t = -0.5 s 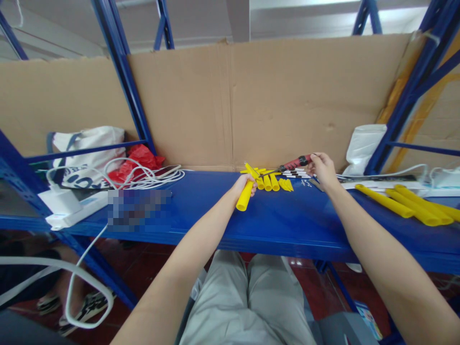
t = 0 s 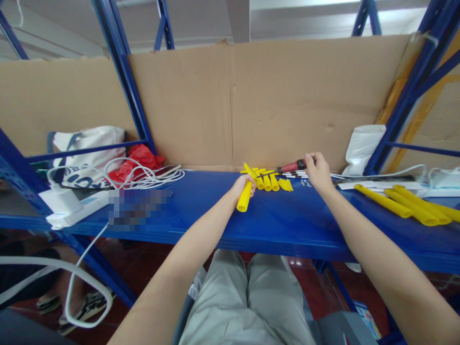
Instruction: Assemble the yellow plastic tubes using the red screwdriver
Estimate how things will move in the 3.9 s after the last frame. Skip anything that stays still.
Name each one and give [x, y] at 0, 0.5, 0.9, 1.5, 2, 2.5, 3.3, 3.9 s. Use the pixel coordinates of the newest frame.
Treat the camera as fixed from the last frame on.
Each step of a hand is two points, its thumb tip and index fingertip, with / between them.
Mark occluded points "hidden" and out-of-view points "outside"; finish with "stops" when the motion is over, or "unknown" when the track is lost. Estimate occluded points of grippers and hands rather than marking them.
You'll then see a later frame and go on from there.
yellow plastic tube with T-shaped head: [247, 191] [247, 191] [248, 191] [250, 180] [251, 191] stops
red and black screwdriver: [287, 168] [288, 168] [288, 168] [286, 157] [286, 167] stops
left hand: [255, 180]/[256, 178] [255, 180]/[254, 178] [255, 181]/[255, 179] [256, 169]/[255, 167] [257, 181]/[256, 178] stops
right hand: [304, 153]/[306, 159] [301, 153]/[306, 158] [303, 152]/[306, 159] [307, 139]/[305, 149] [300, 150]/[304, 161] [302, 149]/[306, 160] [305, 148]/[306, 159] [300, 151]/[305, 158]

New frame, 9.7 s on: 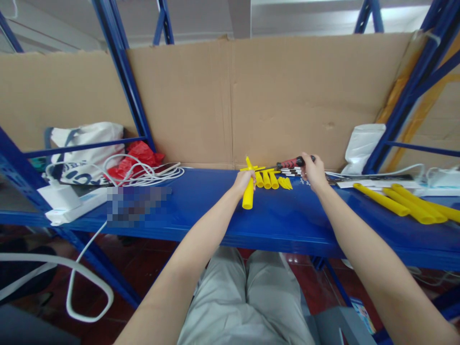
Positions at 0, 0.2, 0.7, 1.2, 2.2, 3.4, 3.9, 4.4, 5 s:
red and black screwdriver: [285, 164] [285, 164] [287, 165] [288, 172] [259, 192] stops
left hand: [256, 177]/[254, 175] [256, 177]/[254, 175] [256, 178]/[254, 176] [256, 179]/[256, 177] [265, 185]/[265, 183] [264, 182]/[263, 181] [269, 182]/[275, 182] [271, 179]/[275, 180] [264, 176]/[269, 174]
right hand: [299, 150]/[305, 158] [299, 151]/[305, 158] [303, 155]/[307, 160] [304, 156]/[306, 162] [270, 178]/[272, 177] [307, 180]/[312, 180] [280, 164]/[278, 178] [277, 172]/[275, 175] [302, 172]/[297, 170]

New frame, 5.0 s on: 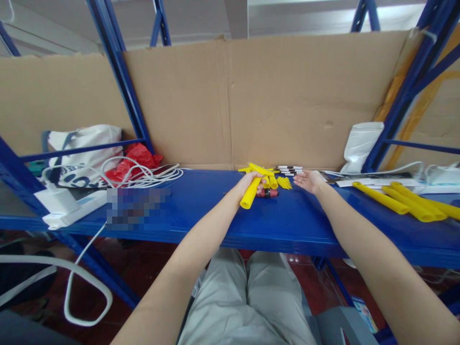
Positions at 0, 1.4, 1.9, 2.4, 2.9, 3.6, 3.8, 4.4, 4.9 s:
red and black screwdriver: [259, 193] [259, 192] [270, 179] [283, 161] stops
left hand: [263, 176]/[268, 174] [258, 177]/[252, 169] [251, 173]/[242, 166] [261, 182]/[250, 171] [263, 184]/[254, 173] [262, 182]/[253, 171] [262, 182]/[254, 171] [256, 179]/[252, 168] [254, 176]/[249, 165]
right hand: [301, 171]/[296, 170] [267, 198]/[274, 198] [281, 164]/[287, 170] [305, 147]/[307, 156] [304, 147]/[307, 156] unknown

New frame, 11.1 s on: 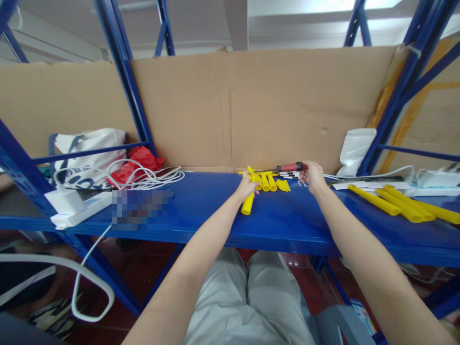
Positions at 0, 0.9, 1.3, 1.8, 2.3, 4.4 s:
yellow plastic tube with T-shaped head: [250, 194] [253, 192] [257, 195] [257, 196] [252, 192] [292, 177]
red and black screwdriver: [283, 169] [264, 194] stops
left hand: [259, 184]/[252, 173] [263, 182]/[260, 170] [270, 189]/[269, 175] [271, 189]/[271, 175] [264, 182]/[262, 169] [291, 175]/[305, 170]
right hand: [301, 161]/[304, 163] [276, 191]/[282, 191] [272, 174]/[275, 177] [271, 176]/[274, 176] [278, 174]/[277, 175] [307, 168]/[305, 170]

